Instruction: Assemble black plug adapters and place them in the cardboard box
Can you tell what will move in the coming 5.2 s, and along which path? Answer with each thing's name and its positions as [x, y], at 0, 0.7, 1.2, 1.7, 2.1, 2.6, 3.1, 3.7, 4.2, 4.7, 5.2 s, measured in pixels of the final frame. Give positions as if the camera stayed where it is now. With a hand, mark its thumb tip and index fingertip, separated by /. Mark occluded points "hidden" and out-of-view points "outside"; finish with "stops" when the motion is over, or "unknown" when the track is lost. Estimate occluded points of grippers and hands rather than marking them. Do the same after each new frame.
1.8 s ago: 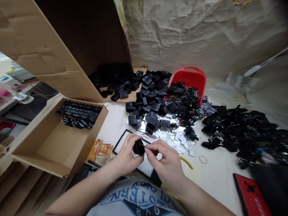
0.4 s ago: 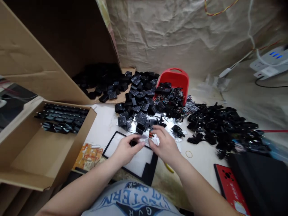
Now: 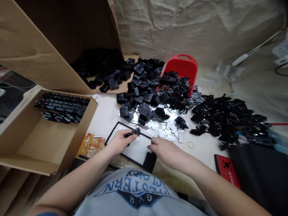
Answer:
black adapter shell: [128, 137] [130, 145] [127, 145] [130, 145] [132, 144] [134, 144] [135, 145] [142, 142] [144, 144] [135, 146] [137, 147]
small circuit board: [137, 131] [141, 141] [139, 138] [142, 141] [145, 141] [140, 140] [139, 141] [143, 141] hidden hidden hidden
black plug cap with prongs: hidden hidden hidden hidden hidden hidden hidden [186, 119] [159, 131] [147, 145] [144, 145]
left hand: [138, 135]/[138, 137] [143, 148]/[141, 145] [140, 144]/[141, 140] [141, 148]/[143, 140] [139, 147]/[133, 141] [136, 149]/[141, 135] [136, 150]/[141, 137] [144, 146]/[148, 134] [152, 140]/[150, 139] [147, 151]/[146, 147] [137, 152]/[145, 136]
right hand: [154, 148]/[149, 149] [145, 145]/[144, 145] [143, 140]/[145, 139] [148, 139]/[146, 139] [148, 141]/[149, 144] [146, 137]/[148, 141] [141, 142]/[142, 142] [180, 131]/[175, 124] [168, 136]/[164, 135] [150, 146]/[142, 140] [150, 147]/[142, 139]

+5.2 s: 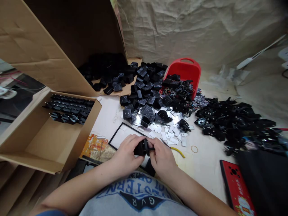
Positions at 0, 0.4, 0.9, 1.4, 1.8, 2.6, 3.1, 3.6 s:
black adapter shell: [140, 148] [140, 154] [140, 156] [139, 154] [138, 152] [140, 150] [141, 156] [141, 157]
black plug cap with prongs: [147, 147] [146, 153] [147, 156] [146, 154] [146, 153] [145, 150] [145, 157] [145, 158]
left hand: [139, 154]/[147, 138] [137, 160]/[148, 139] [138, 162]/[149, 139] [137, 160]/[148, 139] [137, 157]/[148, 137] [138, 153]/[148, 134] [137, 158]/[150, 134] [136, 162]/[146, 136]
right hand: [153, 148]/[144, 141] [151, 154]/[143, 145] [151, 156]/[145, 146] [150, 154]/[145, 146] [150, 153]/[143, 144] [149, 151]/[144, 136] [148, 159]/[145, 143] [146, 155]/[140, 143]

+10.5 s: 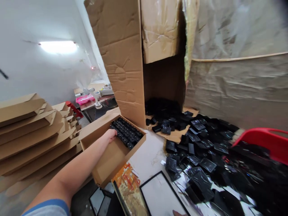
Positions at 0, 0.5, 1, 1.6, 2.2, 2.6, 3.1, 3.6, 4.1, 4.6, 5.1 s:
black adapter shell: hidden [157, 121] [178, 150] [195, 212] [194, 212] [196, 209] [189, 199] [185, 203] [169, 201] [168, 203] [177, 215]
small circuit board: hidden hidden hidden hidden hidden hidden hidden [272, 215] [183, 205] [181, 208] outside
left hand: [121, 128]/[119, 127] [166, 133]/[159, 124] [181, 158]/[182, 140] outside/[200, 202] [191, 214]/[204, 207] [193, 214]/[205, 205] [193, 210]/[192, 187] [197, 215]/[198, 205] [184, 206]/[182, 204] [185, 215]/[182, 210] outside

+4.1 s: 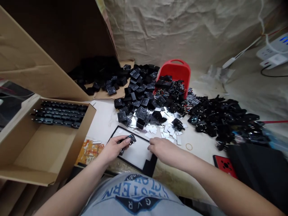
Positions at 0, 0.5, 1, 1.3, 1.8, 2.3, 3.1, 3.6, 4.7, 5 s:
black adapter shell: [122, 144] [123, 145] [126, 148] [125, 149] [129, 143] [132, 143] [134, 144] [141, 150] [136, 143] [140, 146]
small circuit board: [131, 139] [132, 141] [137, 143] [136, 141] [145, 150] [143, 138] [139, 141] hidden hidden [141, 145]
black plug cap with prongs: hidden hidden [177, 122] [177, 122] [177, 122] [177, 122] [177, 122] [177, 122] [147, 135] [154, 136]
left hand: [131, 139]/[132, 138] [133, 143]/[133, 141] [139, 149]/[137, 146] [137, 147]/[137, 144] [134, 150]/[132, 140] [135, 149]/[138, 135] [136, 148]/[138, 137] [136, 153]/[145, 143] [147, 142]/[144, 137] [146, 154]/[144, 135]
right hand: [154, 148]/[152, 153] [153, 164]/[150, 165] [139, 148]/[138, 148] [138, 145]/[142, 144] [147, 154]/[146, 155] [149, 136]/[149, 140] [143, 139]/[144, 145] [143, 149]/[137, 138] [151, 134]/[147, 130] [154, 130]/[148, 131]

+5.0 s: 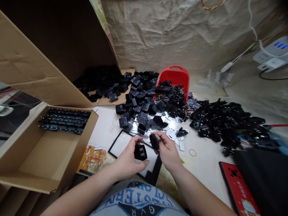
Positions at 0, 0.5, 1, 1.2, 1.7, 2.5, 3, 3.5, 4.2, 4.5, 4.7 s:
black adapter shell: [140, 152] [139, 153] [139, 157] [140, 151] [72, 135] hidden hidden hidden hidden hidden hidden
black plug cap with prongs: [154, 142] [145, 153] [143, 155] [144, 147] hidden hidden hidden hidden hidden hidden hidden
black adapter shell: [123, 122] [123, 122] [123, 122] [123, 122] [123, 122] [122, 122] [124, 125] [137, 142] [136, 143] [137, 146] [139, 149]
small silver metal plate: hidden hidden hidden hidden hidden hidden [168, 132] [146, 142] [138, 142] hidden hidden
left hand: [147, 160]/[145, 141] [139, 160]/[146, 145] [137, 164]/[142, 142] [141, 156]/[140, 138] [73, 143]/[72, 130] [123, 124]/[118, 117] [126, 130]/[126, 119] [137, 147]/[139, 135] [135, 148]/[140, 137] [138, 151]/[139, 139] [140, 154]/[143, 142]
right hand: [154, 135]/[149, 136] [150, 154]/[141, 144] [146, 156]/[139, 147] [142, 142]/[139, 143] [122, 146]/[123, 134] [141, 144]/[137, 145] [169, 134]/[169, 131] [152, 142]/[150, 145] [140, 144]/[138, 149] [138, 146]/[145, 142] [141, 150]/[145, 147]

